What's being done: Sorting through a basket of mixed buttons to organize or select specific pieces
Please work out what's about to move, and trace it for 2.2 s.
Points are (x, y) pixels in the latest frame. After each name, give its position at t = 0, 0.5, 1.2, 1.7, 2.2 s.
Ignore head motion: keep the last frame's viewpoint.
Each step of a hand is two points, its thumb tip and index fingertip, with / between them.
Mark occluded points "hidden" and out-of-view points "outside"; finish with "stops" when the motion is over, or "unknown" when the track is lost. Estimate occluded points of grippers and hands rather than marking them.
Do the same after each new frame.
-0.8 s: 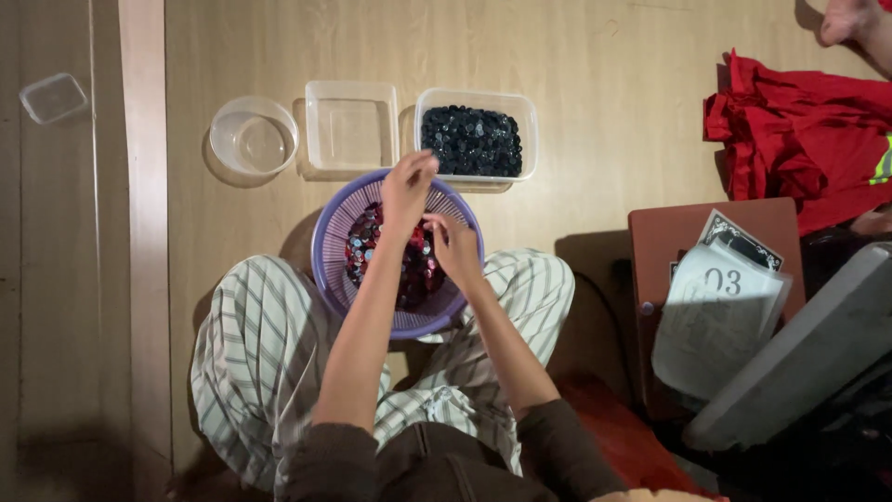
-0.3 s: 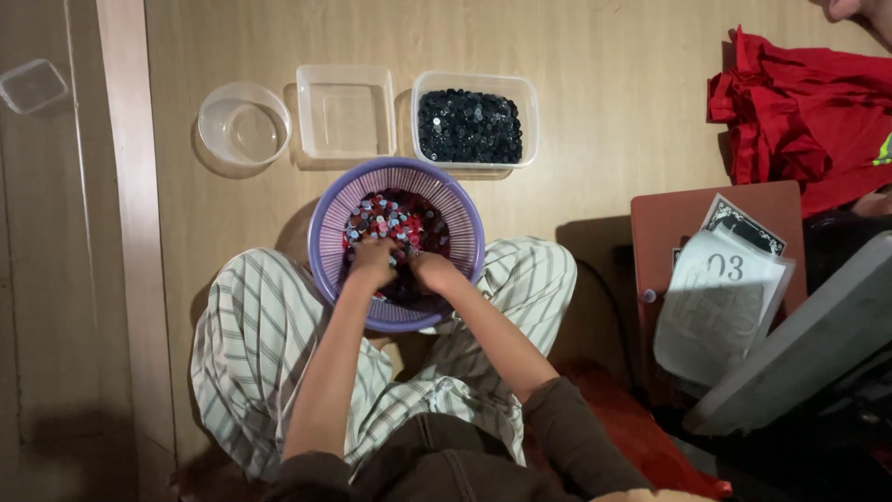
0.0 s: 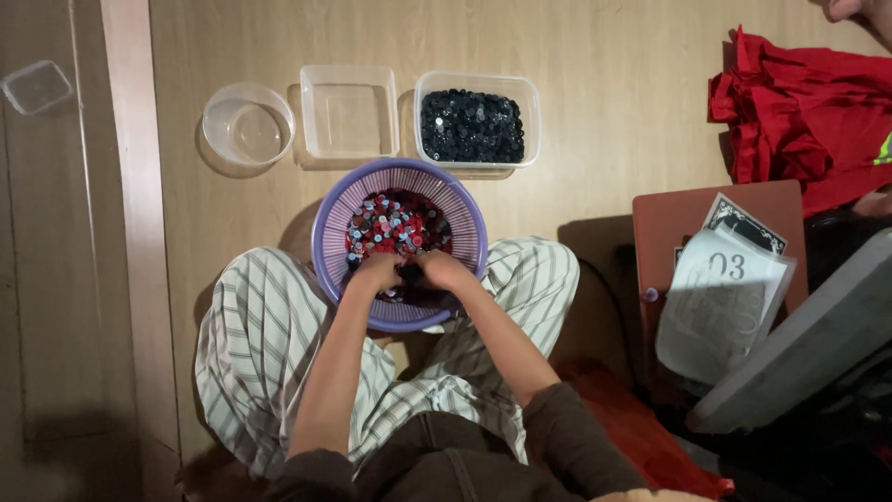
left hand: (403, 282)/(405, 270) (393, 247)/(392, 243) (393, 259)/(392, 239) (412, 279)/(398, 268) (403, 275)/(395, 268)
right hand: (418, 275)/(415, 268) (429, 240)/(425, 223) (408, 263)/(412, 260) (393, 219)/(395, 205) (414, 252)/(412, 247)

